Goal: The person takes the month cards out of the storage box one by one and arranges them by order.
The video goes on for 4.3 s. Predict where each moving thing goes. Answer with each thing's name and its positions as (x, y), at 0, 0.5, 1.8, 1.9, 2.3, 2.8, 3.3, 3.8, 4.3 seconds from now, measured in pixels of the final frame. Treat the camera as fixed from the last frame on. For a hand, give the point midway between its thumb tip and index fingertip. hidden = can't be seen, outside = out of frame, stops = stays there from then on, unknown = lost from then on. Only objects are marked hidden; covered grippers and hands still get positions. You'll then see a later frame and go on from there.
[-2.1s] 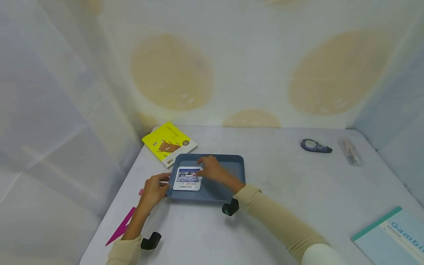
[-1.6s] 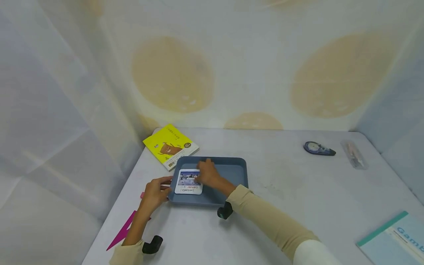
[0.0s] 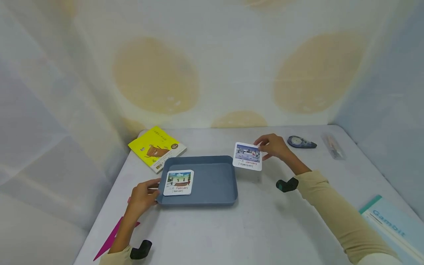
January card with snowy scene: (248, 156) (248, 171) stops
February card with winter scene: (179, 183) (179, 183) (179, 183) (179, 183) (179, 183) (178, 182) (180, 180) (195, 170) (251, 154)
right hand: (257, 147) (255, 160) (205, 154) (199, 158) (189, 169) (187, 173) (189, 166) (205, 155) (259, 141)

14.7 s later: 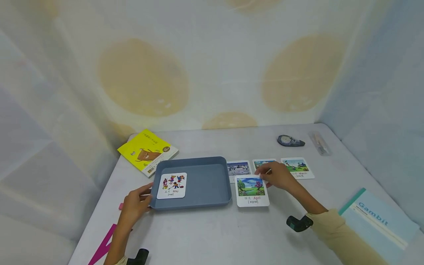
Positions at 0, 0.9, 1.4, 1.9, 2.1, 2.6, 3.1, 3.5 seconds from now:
right hand: (259, 175) (245, 178) (204, 165) (185, 172) (182, 175) (182, 176) (186, 165) unknown

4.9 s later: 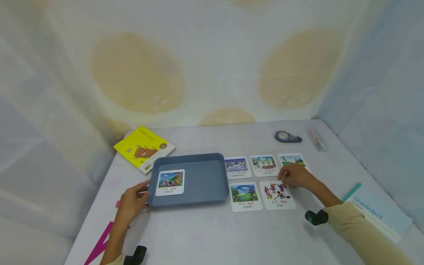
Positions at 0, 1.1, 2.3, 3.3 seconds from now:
right hand: (282, 179) (193, 163) (182, 170) unknown

